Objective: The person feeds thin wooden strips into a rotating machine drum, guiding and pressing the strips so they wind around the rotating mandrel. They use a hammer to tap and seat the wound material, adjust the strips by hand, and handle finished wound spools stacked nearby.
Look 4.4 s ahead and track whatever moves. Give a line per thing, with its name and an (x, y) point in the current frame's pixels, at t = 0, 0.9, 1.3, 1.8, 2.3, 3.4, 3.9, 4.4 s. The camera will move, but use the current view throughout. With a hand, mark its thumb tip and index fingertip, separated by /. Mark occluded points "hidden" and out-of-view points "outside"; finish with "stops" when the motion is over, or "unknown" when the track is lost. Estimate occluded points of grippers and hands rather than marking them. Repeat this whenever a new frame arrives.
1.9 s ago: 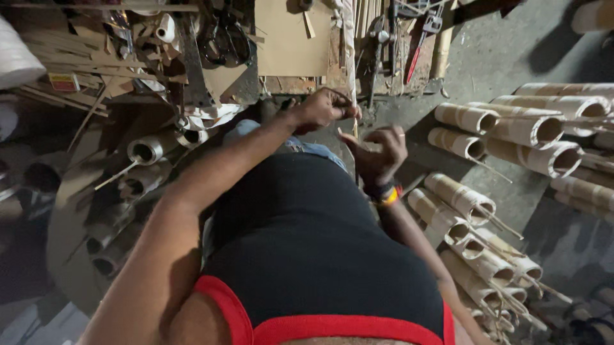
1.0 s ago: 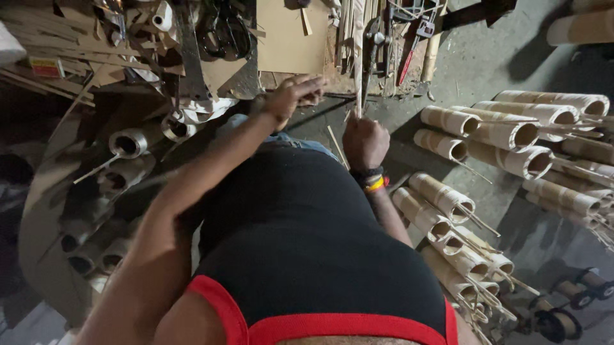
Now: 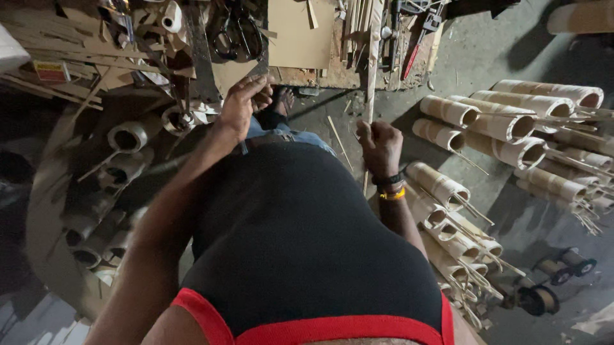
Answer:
long strip wrapped in white tape: (371, 81) outside outside outside (359, 88) (382, 53) (374, 31) (366, 11)
left hand: (260, 79)/(270, 83) (198, 75)/(214, 75) (161, 112)/(157, 99) (151, 81)/(162, 83) (193, 85)/(206, 87) outside unknown
right hand: (360, 124)/(361, 134) (315, 15)/outside outside outside (366, 122)/(360, 121) (375, 77)/(363, 76) (375, 28)/(367, 29) (355, 24)/(346, 28)

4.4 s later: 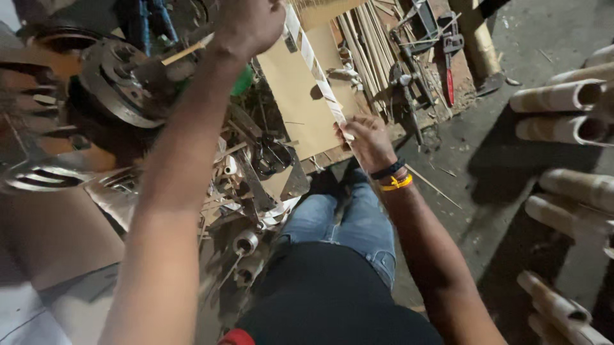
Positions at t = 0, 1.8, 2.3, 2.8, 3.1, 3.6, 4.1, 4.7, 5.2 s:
metal hammer with dark handle: (410, 101) (410, 101) (410, 101) (408, 90) (406, 86) (429, 92) outside outside outside
long strip wrapped in white tape: (338, 115) (319, 89) (315, 90) (315, 71) stops
right hand: (343, 121)/(338, 126) (317, 99)/(317, 108) (317, 104)/(314, 113) (385, 77)/(403, 81) (386, 75)/(407, 67) (409, 77)/(411, 84) outside outside outside

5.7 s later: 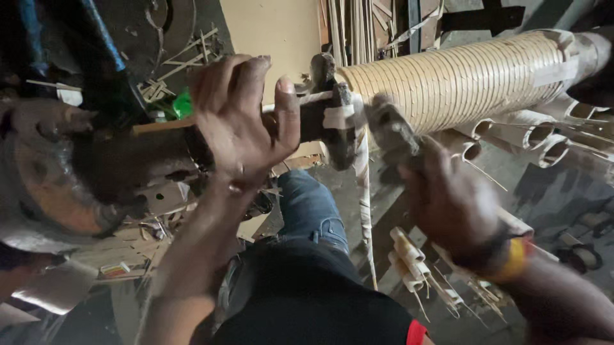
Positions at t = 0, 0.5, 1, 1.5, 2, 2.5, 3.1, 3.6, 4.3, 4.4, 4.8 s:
metal hammer with dark handle: (401, 139) (432, 147) (378, 163) (400, 179) (390, 150) (373, 163) (356, 140) (393, 132) stops
long strip wrapped in white tape: (365, 196) (365, 196) (365, 196) (365, 196) (365, 196) (365, 196) (365, 196) (355, 213) (357, 226) (361, 227) (348, 155)
left hand: (282, 82)/(268, 64) (304, 91)/(299, 58) (330, 119)/(334, 92) (333, 123)/(340, 97) (329, 117)/(341, 91) (329, 113)/(341, 88) (339, 130)/(333, 93) (330, 120)/(329, 80) (349, 142)/(346, 131) (347, 141)/(346, 135) (337, 158)/(335, 150)
right hand: (425, 164)/(438, 137) (429, 187)/(432, 163) (399, 208)/(401, 188) (399, 195)/(411, 168) (401, 199)/(405, 188) (390, 203)/(395, 190) (352, 147)/(357, 145) (353, 162)/(340, 162) (339, 155)/(336, 161) (343, 159)/(345, 165) (337, 157)/(337, 163)

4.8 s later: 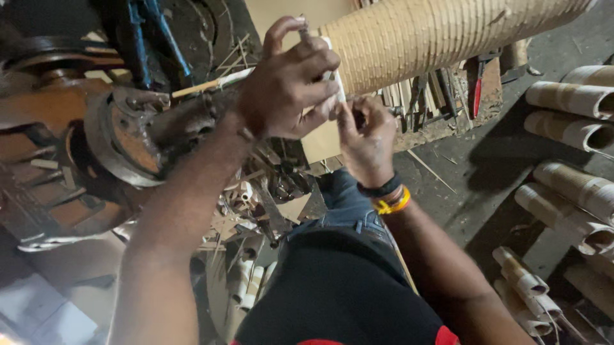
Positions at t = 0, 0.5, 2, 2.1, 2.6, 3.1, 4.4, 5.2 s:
metal hammer with dark handle: (447, 94) (447, 94) (447, 94) (447, 94) (447, 94) (447, 94) hidden (433, 151)
long strip wrapped in white tape: (342, 96) (340, 96) (332, 118) (329, 105) (329, 96) (331, 127) (355, 148) (350, 137)
left hand: (328, 99)/(326, 92) (318, 104)/(324, 71) (312, 78)/(317, 49) (308, 70)/(314, 46) (309, 85)/(324, 63) (328, 81)/(319, 57) (362, 155)/(361, 160) (371, 149)/(362, 160)
right hand: (340, 107)/(341, 113) (340, 107)/(347, 109) (338, 94)/(345, 106) (338, 88)/(346, 104) (336, 75)/(345, 90) (341, 81)/(347, 86) (386, 108)/(398, 103) (418, 156)/(414, 149)

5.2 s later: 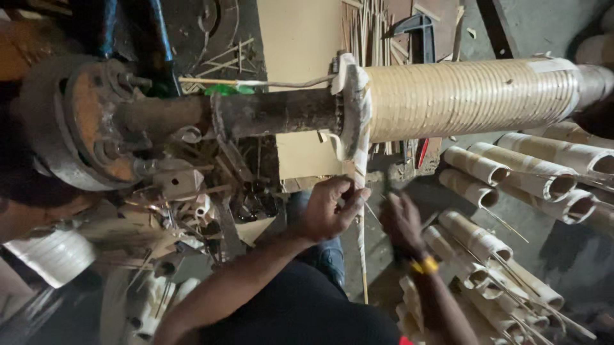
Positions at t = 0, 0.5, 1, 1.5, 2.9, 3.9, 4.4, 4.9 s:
metal hammer with dark handle: (393, 196) (423, 114) (504, 108) (408, 129) (400, 143) stops
long strip wrapped in white tape: (360, 182) (363, 190) (367, 187) (363, 185) (348, 193) (344, 139) (344, 135) (348, 108)
left hand: (367, 194)/(353, 202) (370, 195)/(362, 202) (370, 196)/(356, 204) (367, 198)/(360, 205) (350, 185)/(344, 199) (351, 96)/(351, 94) (347, 98)/(350, 94) unknown
right hand: (386, 201)/(382, 194) (441, 164)/(449, 108) (467, 174)/(487, 122) (429, 176)/(442, 126) (361, 155)/(349, 149) (349, 140)/(354, 141) (347, 138)/(351, 142) (354, 112)/(357, 128)

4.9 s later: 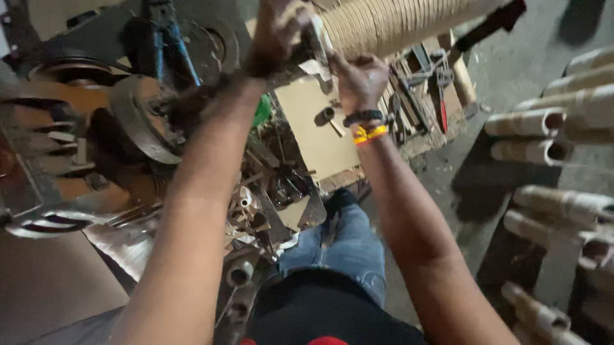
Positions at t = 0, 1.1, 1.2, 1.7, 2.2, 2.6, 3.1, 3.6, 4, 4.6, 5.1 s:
long strip wrapped in white tape: (328, 53) (349, 14) (346, 14) (345, 12) (344, 12) (344, 36) (345, 70) (346, 57) (346, 58) (345, 44) (339, 63)
right hand: (335, 55)/(343, 68) (346, 2)/(356, 9) (346, 6)/(356, 12) (343, 9)/(353, 15) (341, 11)/(355, 20) (345, 11)/(349, 21) (344, 70)/(355, 81) (347, 63)/(349, 70) (346, 61)/(348, 69) (347, 50)/(350, 55) (337, 61)/(342, 74)

